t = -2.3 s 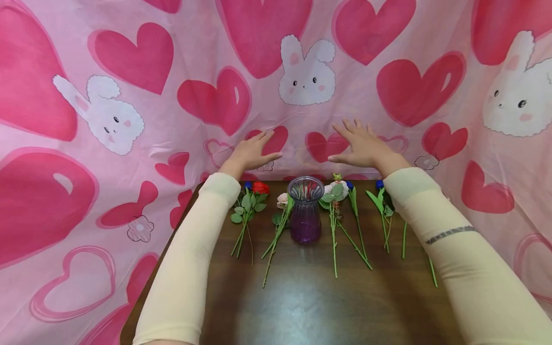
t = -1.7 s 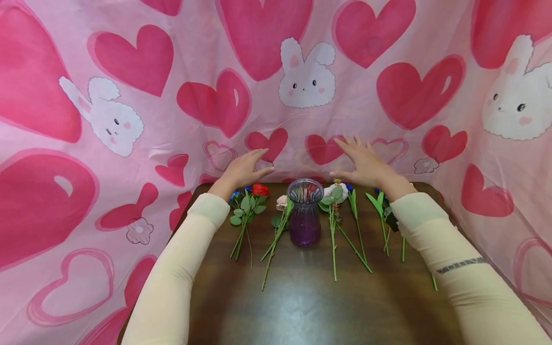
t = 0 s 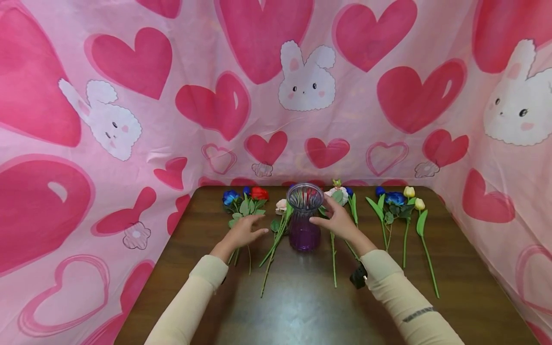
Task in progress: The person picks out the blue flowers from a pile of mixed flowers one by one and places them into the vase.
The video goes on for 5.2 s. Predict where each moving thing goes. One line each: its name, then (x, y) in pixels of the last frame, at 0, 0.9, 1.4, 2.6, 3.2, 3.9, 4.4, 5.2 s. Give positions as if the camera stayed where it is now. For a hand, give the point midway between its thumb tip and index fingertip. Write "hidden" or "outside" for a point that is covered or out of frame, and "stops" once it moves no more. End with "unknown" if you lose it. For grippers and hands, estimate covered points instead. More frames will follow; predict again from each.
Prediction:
blue tulip with green leaves: (283, 224) (283, 224) (282, 224) (281, 223) (277, 202) (279, 177) (296, 171) (314, 168)
left hand: (266, 225) (270, 250) (269, 257) (265, 256) (263, 246) (272, 228) (289, 224) (303, 227)
right hand: (315, 205) (311, 208) (310, 207) (310, 208) (311, 207) (319, 195) (316, 181) (313, 187)

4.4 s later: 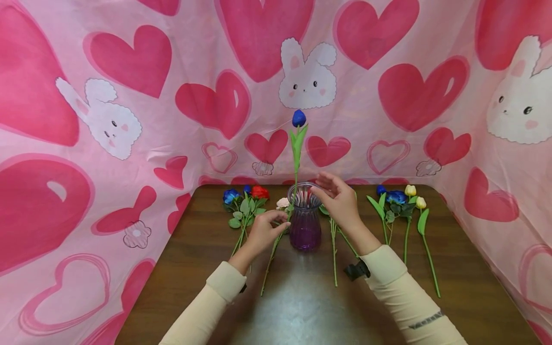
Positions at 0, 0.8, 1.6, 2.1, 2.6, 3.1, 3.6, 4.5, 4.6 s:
blue tulip with green leaves: (297, 170) (315, 167) (315, 165) (322, 153) (328, 132) (310, 139) (294, 160) (282, 186) (282, 186)
left hand: (289, 223) (303, 226) (304, 225) (296, 216) (304, 215) stops
right hand: (316, 181) (313, 186) (315, 183) (322, 171) (326, 152) (312, 157) (299, 173) (288, 194) (288, 194)

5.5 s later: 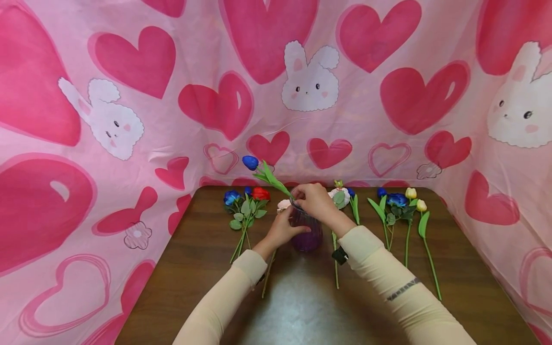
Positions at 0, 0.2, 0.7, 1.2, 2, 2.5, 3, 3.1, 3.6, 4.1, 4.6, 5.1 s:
left hand: (307, 217) (307, 217) (307, 216) (307, 217) (307, 217) (307, 217) (307, 217) (306, 217) (307, 217) (303, 216) (270, 213) (245, 238)
right hand: (294, 201) (295, 202) (297, 199) (302, 184) (320, 198) (314, 206) stops

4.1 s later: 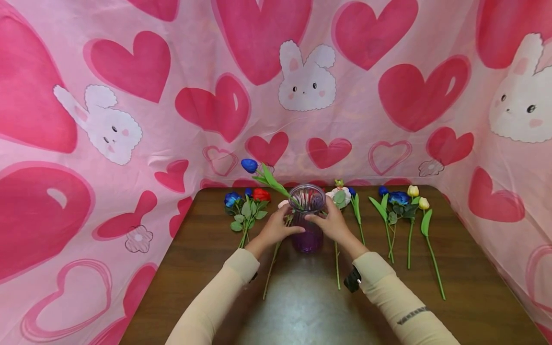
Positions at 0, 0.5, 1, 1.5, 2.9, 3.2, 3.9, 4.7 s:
blue tulip with green leaves: (247, 222) (247, 222) (247, 222) (247, 222) (246, 222) (246, 219) (247, 215) (244, 197)
left hand: (302, 217) (269, 214) (245, 239) (243, 253) (244, 249) (245, 247) (247, 245) (248, 233)

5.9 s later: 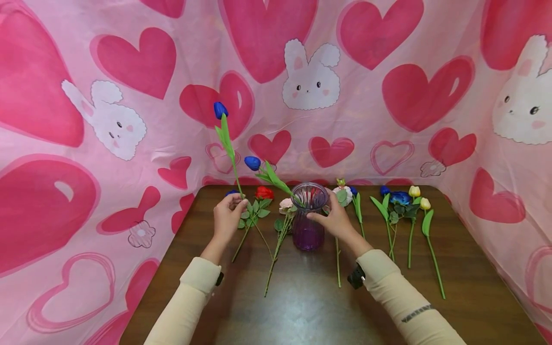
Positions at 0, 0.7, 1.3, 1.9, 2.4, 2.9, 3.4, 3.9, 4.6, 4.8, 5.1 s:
blue tulip with green leaves: (233, 161) (258, 156) (296, 163) (312, 167) (316, 168) (319, 166) (325, 150) (332, 132) (310, 142) (307, 149) (302, 158)
left hand: (245, 199) (266, 200) (296, 209) (308, 214) (311, 215) (309, 218) (299, 218) (303, 213) (310, 215) stops
right hand: (316, 201) (324, 192) (313, 185) (312, 184) (313, 186) (316, 183) (323, 172) (326, 153) (310, 160) (308, 164) (304, 172)

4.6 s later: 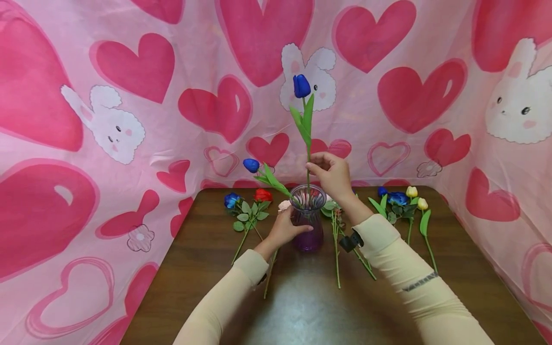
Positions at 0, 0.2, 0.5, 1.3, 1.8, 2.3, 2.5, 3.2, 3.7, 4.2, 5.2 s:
blue tulip with green leaves: (308, 144) (305, 150) (300, 160) (289, 177) (288, 181) stops
right hand: (308, 161) (306, 165) (302, 174) (294, 190) (295, 194) (298, 198) (298, 199) (301, 180) (318, 178) (319, 200) (313, 205)

